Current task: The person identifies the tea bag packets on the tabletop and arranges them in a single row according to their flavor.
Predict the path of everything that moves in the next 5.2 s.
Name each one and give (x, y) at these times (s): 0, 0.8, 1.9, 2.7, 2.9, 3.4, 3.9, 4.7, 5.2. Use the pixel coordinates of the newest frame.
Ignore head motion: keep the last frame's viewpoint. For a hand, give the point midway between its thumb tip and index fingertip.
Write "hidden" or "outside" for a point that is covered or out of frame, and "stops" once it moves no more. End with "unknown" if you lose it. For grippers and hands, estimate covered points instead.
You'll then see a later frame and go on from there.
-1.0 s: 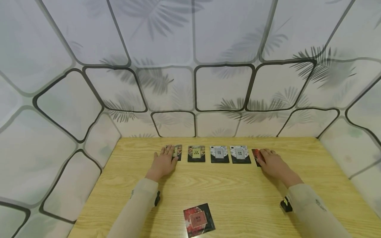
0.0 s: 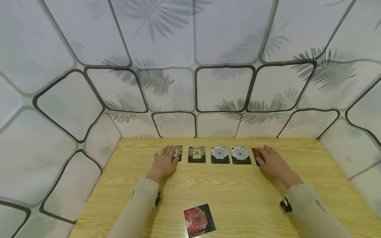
red and black tea bag packet: (199, 220) (199, 220) (199, 220) (203, 215) (206, 212) (214, 205) (215, 204) (226, 198) (235, 194)
right hand: (256, 154) (222, 181) (192, 210) (195, 210) (199, 207) (207, 199) (207, 203) (218, 196) (228, 191)

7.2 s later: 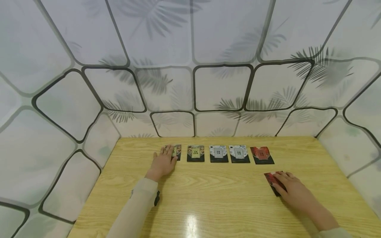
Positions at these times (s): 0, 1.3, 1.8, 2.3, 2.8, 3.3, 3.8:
red and black tea bag packet: (277, 183) (290, 169) (287, 164) (286, 161) (284, 158) stops
right hand: (272, 179) (285, 165) (282, 160) (281, 157) (279, 154) stops

